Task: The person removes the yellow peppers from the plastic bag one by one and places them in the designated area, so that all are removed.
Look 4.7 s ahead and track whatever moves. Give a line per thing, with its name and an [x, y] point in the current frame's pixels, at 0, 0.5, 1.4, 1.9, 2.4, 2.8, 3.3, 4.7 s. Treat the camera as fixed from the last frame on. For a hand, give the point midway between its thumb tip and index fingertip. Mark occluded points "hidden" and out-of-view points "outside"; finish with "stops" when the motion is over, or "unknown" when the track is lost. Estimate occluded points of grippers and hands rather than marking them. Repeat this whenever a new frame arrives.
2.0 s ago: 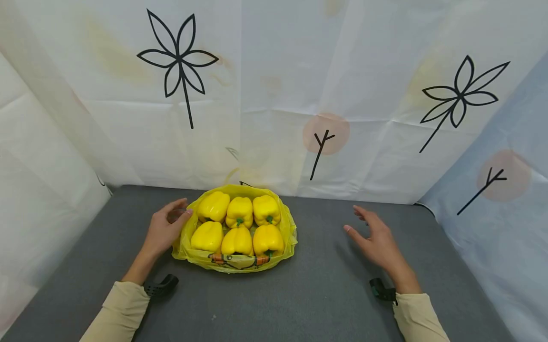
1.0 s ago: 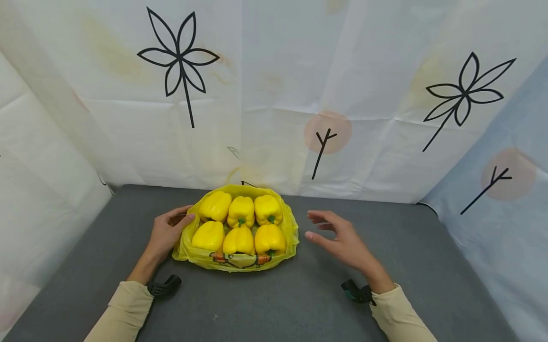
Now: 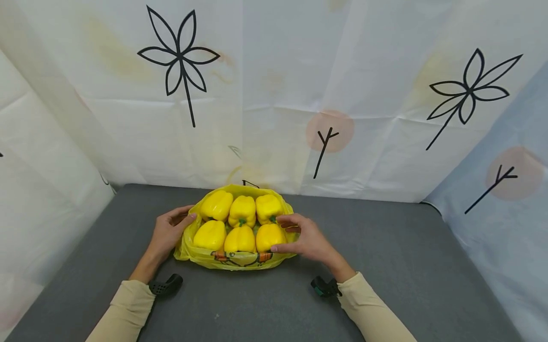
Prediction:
yellow bell pepper: [271, 238] [271, 239] [272, 237] [294, 214] [314, 206] stops
right hand: [273, 235] [270, 238] [270, 235] [294, 212] [315, 203] stops

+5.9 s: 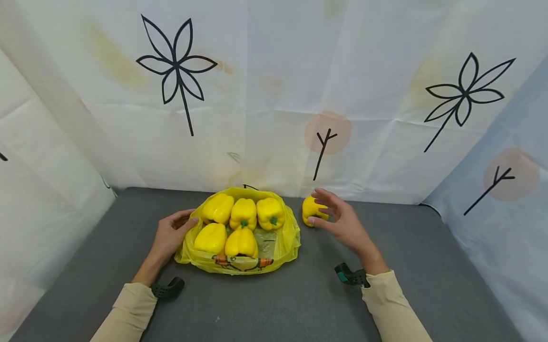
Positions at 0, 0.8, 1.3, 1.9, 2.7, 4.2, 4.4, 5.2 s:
yellow bell pepper: [241, 243] [241, 243] [241, 243] [242, 246] [245, 245] [339, 198] [344, 202] [344, 214]
right hand: [311, 205] [256, 234] [245, 243] [243, 245] [246, 244] [342, 197] [347, 199] [346, 210]

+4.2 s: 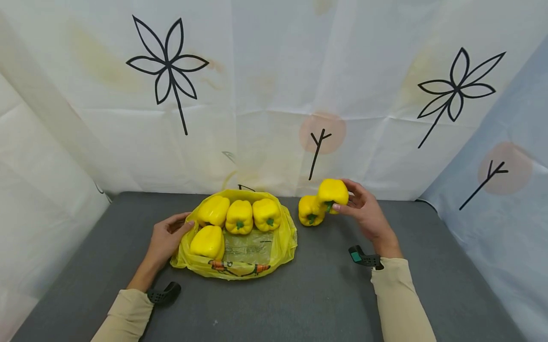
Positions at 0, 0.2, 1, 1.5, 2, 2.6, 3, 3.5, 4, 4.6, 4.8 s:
yellow bell pepper: [333, 195] [338, 199] [339, 211] stops
right hand: [336, 193] [342, 195] [342, 207] [341, 207] [340, 206] [342, 206] [347, 199] [346, 191] [333, 190] [317, 194] [312, 196]

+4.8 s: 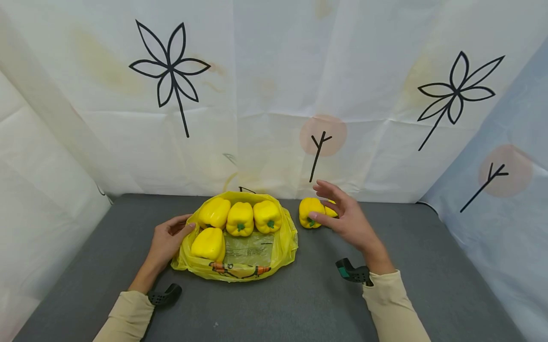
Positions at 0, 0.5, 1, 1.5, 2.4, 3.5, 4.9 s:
yellow bell pepper: [209, 244] [209, 244] [209, 244] [209, 244] [209, 244] [208, 244] [220, 233]
right hand: [313, 198] [289, 209] [255, 224] [231, 237] [211, 242] [208, 242] [221, 231]

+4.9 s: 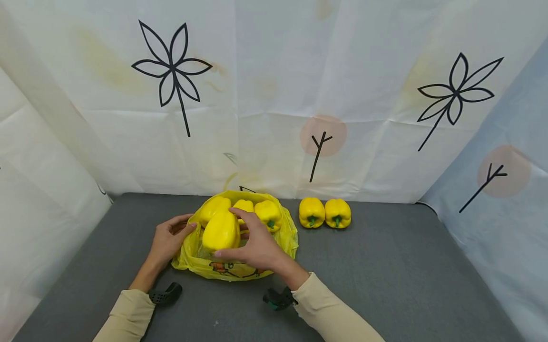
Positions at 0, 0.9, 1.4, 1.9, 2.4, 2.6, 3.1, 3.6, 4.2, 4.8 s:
yellow bell pepper: [221, 232] [257, 224] [278, 219] [296, 212] [317, 205] [326, 201] [348, 199] [356, 199] [368, 201] [369, 211]
right hand: [221, 230] [260, 224] [280, 219] [298, 210] [322, 202] [331, 200] [353, 195] [361, 194] [375, 195] [375, 204]

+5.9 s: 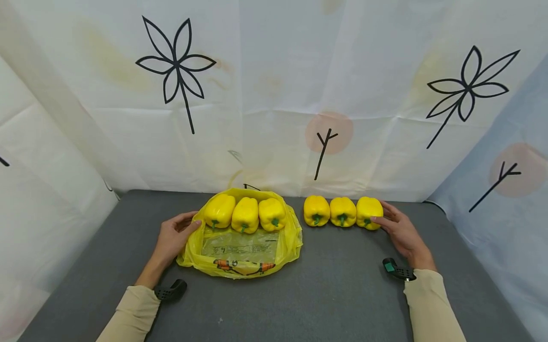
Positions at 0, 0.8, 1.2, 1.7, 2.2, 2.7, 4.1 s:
right hand: [375, 208] [375, 209] [375, 209] [374, 208] [374, 207] [378, 205] [373, 196]

